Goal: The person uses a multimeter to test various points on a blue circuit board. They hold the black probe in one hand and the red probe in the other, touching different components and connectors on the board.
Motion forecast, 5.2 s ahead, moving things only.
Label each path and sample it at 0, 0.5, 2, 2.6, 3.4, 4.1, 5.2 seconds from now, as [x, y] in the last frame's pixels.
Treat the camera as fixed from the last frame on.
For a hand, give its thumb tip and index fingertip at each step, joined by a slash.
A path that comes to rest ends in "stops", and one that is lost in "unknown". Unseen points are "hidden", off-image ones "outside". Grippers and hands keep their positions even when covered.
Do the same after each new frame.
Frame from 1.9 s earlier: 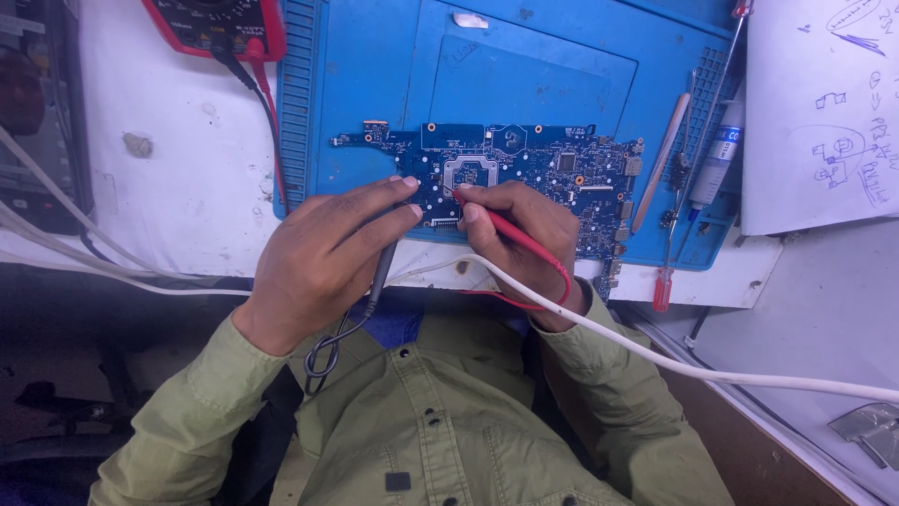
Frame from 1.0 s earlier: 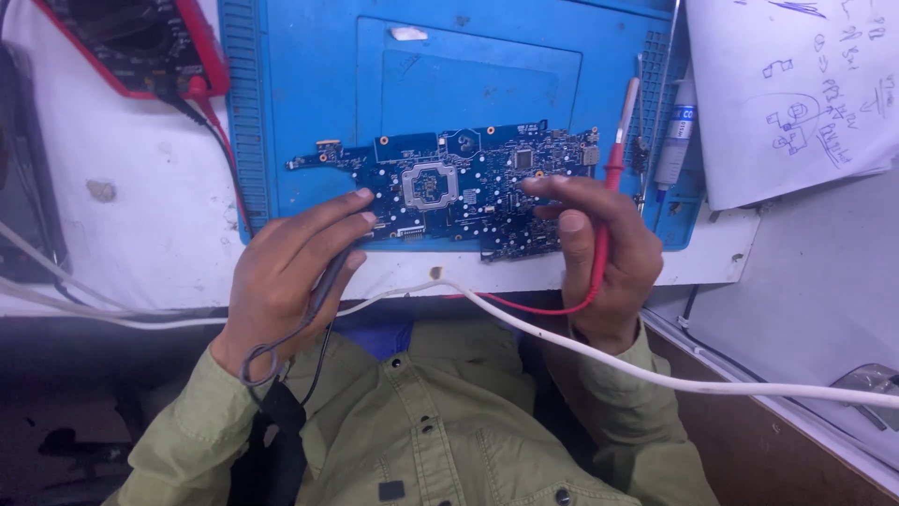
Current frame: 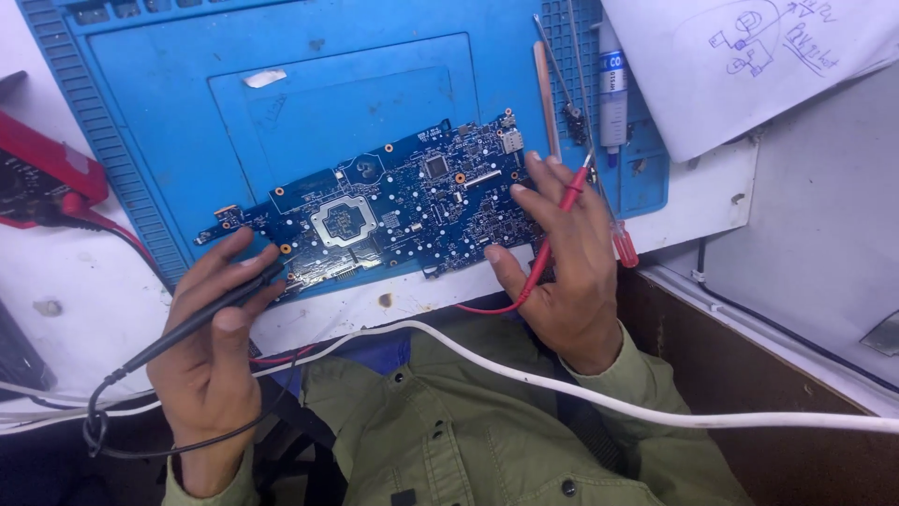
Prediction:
blue circuit board: [389, 211] [392, 217] [365, 263] [383, 237] [380, 233] [356, 233] [370, 229]
red multimeter probe: [558, 225] [603, 219] [618, 254] [563, 227] [592, 225] [543, 249] [537, 253]
black multimeter probe: [208, 312] [192, 312] [191, 415] [223, 368] [131, 426] [185, 379] [262, 348]
left hand: [234, 311]/[256, 268] [195, 321]/[231, 279] [151, 447]/[231, 390] [238, 366]/[293, 345] [124, 433]/[166, 379] [232, 329]/[235, 313] [287, 305]/[283, 290]
right hand: [489, 246]/[517, 190] [527, 240]/[551, 204] [539, 268]/[569, 258] [512, 240]/[515, 243] [586, 259]/[554, 222] [572, 273]/[528, 223] [547, 274]/[514, 224]

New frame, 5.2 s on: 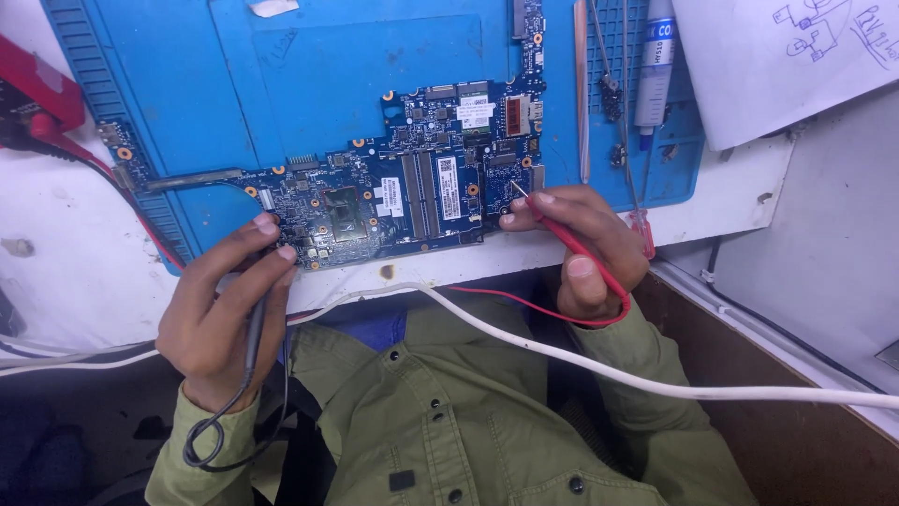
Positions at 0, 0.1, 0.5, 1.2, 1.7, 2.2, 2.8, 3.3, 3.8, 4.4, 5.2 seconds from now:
red multimeter probe: [566, 236] [564, 236] [573, 245] [569, 228] [523, 147] [508, 147] [511, 149] [547, 142] [525, 160] [517, 165] [533, 156]
black multimeter probe: [258, 312] [258, 312] [264, 315] [273, 316] stops
left hand: [288, 268]/[286, 252] [287, 266]/[288, 253] [295, 265]/[293, 254] [326, 281]/[301, 251] [335, 276]/[307, 251] [337, 281]/[309, 253] [335, 278]/[307, 250] [337, 277]/[309, 249] [334, 282]/[308, 252] [336, 272]/[305, 249] [333, 284]/[304, 255]
right hand: [576, 259]/[543, 202] [564, 257]/[542, 203] [544, 237]/[536, 206] [541, 219]/[548, 187] [479, 131]/[478, 116] [459, 128]/[456, 113] [455, 125]/[452, 113] [499, 121]/[500, 120] [475, 129]/[476, 126] [468, 133]/[469, 118] [479, 129]/[478, 136]

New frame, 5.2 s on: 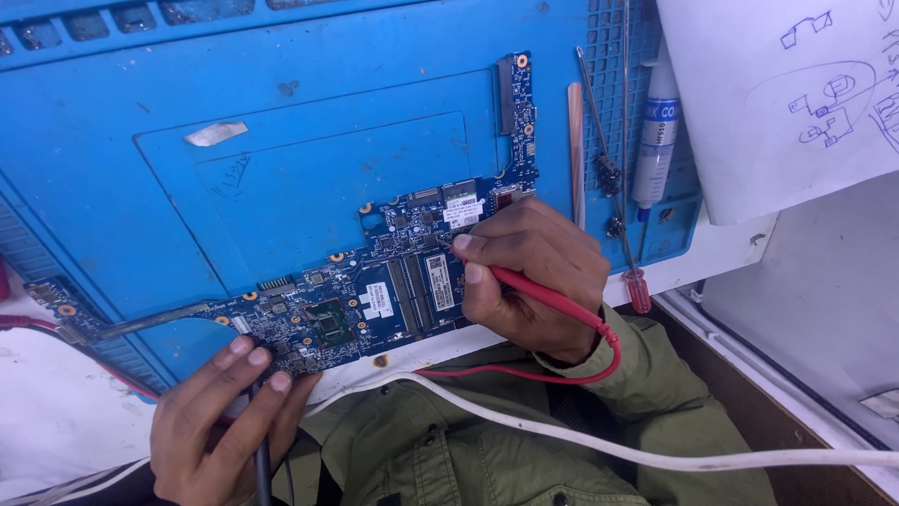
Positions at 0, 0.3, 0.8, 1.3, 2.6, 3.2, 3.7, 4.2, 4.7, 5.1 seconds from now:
red multimeter probe: [527, 285] [529, 287] [525, 279] [523, 292] [466, 317] [388, 353] [382, 354] [370, 356] [374, 354] [379, 353]
left hand: [318, 385]/[282, 377] [319, 384]/[282, 376] [315, 377]/[283, 373] [312, 380]/[280, 376] [291, 388]/[275, 377] [298, 387]/[272, 378] [298, 390]/[271, 379] [285, 396]/[265, 388] stops
right hand: [465, 262]/[463, 254] [465, 262]/[462, 254] [461, 256]/[461, 251] [464, 270]/[466, 255] [425, 304]/[426, 275] [334, 338]/[335, 320] [331, 342]/[327, 321] [324, 352]/[320, 323] [326, 351]/[324, 326] [330, 348]/[324, 324]

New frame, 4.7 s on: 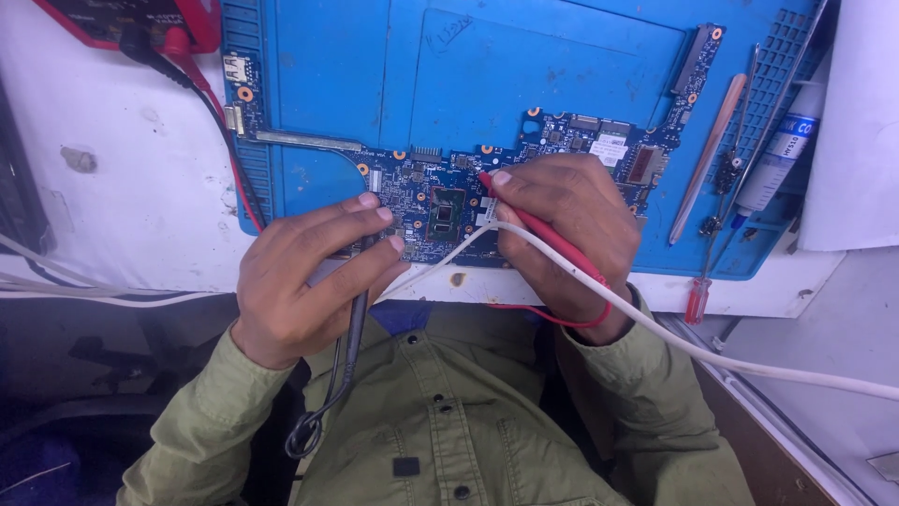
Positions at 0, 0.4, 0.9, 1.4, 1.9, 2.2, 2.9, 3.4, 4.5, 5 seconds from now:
red multimeter probe: [538, 228] [541, 229] [541, 230] [541, 230] [549, 225] [549, 221] [496, 228] [496, 230] [501, 229] [506, 234]
left hand: [402, 265]/[399, 243] [402, 265]/[399, 243] [401, 264]/[399, 243] [402, 267]/[398, 246] [401, 269]/[396, 247] [398, 271]/[390, 249] [391, 286]/[383, 257] [389, 285]/[383, 257] [390, 279]/[382, 260] [381, 275]/[376, 258]
right hand: [496, 212]/[497, 190] [498, 211]/[499, 189] [497, 213]/[497, 189] [498, 211]/[496, 191] [500, 211]/[507, 192] [505, 208]/[516, 183] [454, 223]/[460, 193] [452, 224]/[457, 197] [454, 218]/[457, 194] [457, 229]/[462, 199]

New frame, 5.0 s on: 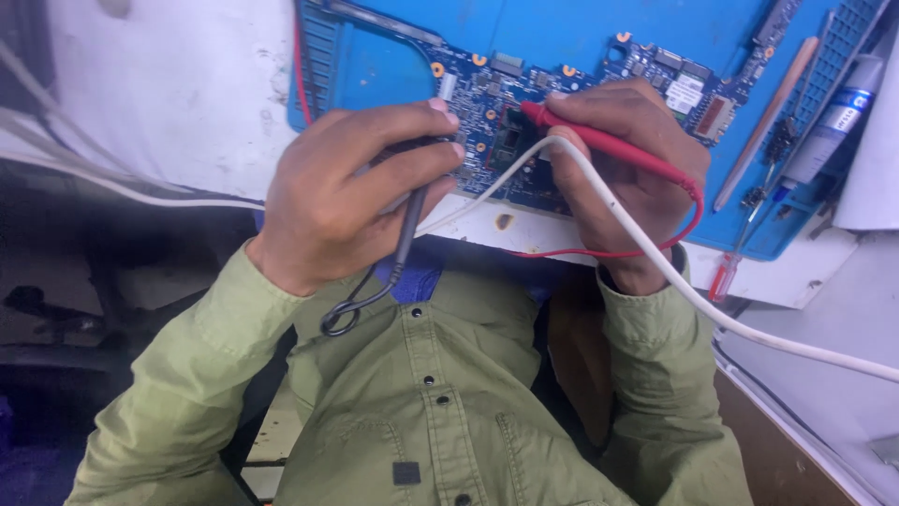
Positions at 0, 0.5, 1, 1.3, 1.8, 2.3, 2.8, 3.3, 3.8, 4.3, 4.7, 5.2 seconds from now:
red multimeter probe: [604, 142] [607, 142] [606, 150] [566, 189] [564, 186] [562, 186] [569, 194] [560, 201] [560, 195] [559, 193] [570, 205] [568, 203]
left hand: [455, 180]/[455, 158] [439, 168]/[455, 160] [454, 179]/[454, 160] [454, 178]/[454, 153] [450, 169]/[445, 143] [434, 163]/[445, 144] [438, 171]/[444, 144] [439, 167]/[445, 145] [441, 172]/[446, 145] [441, 170]/[447, 144] stops
right hand: [552, 132]/[558, 103] [557, 123]/[563, 103] [573, 161]/[555, 130] [514, 181]/[515, 156] [513, 166]/[514, 158] [514, 163]/[512, 158] [516, 170]/[514, 167] [506, 180]/[506, 173] [508, 171]/[508, 167] [511, 170]/[509, 167] [518, 179]/[515, 184] [517, 176]/[515, 181]

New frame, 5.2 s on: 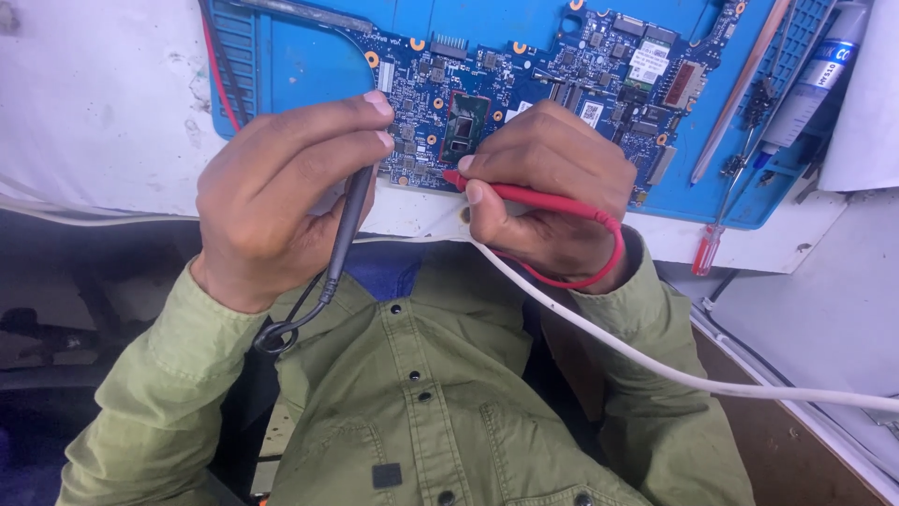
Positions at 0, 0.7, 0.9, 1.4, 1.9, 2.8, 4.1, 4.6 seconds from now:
red multimeter probe: [524, 197] [521, 196] [522, 194] [523, 192] [519, 175] [519, 159] [529, 142] [521, 140]
black multimeter probe: [350, 218] [353, 216] [353, 217] [353, 218] [354, 217] [358, 214] [376, 222] [368, 220]
left hand: [381, 167]/[388, 143] [382, 165]/[388, 145] [384, 164]/[388, 144] [385, 165]/[390, 143] [384, 161]/[389, 143] [379, 154]/[389, 140] [366, 165]/[389, 149] [354, 169]/[381, 155]
right hand: [464, 173]/[467, 177] [465, 171]/[466, 178] [461, 173]/[463, 179] [462, 174]/[466, 179] [462, 163]/[463, 157] [466, 153]/[464, 143] [472, 128]/[470, 144] [463, 129]/[463, 142]

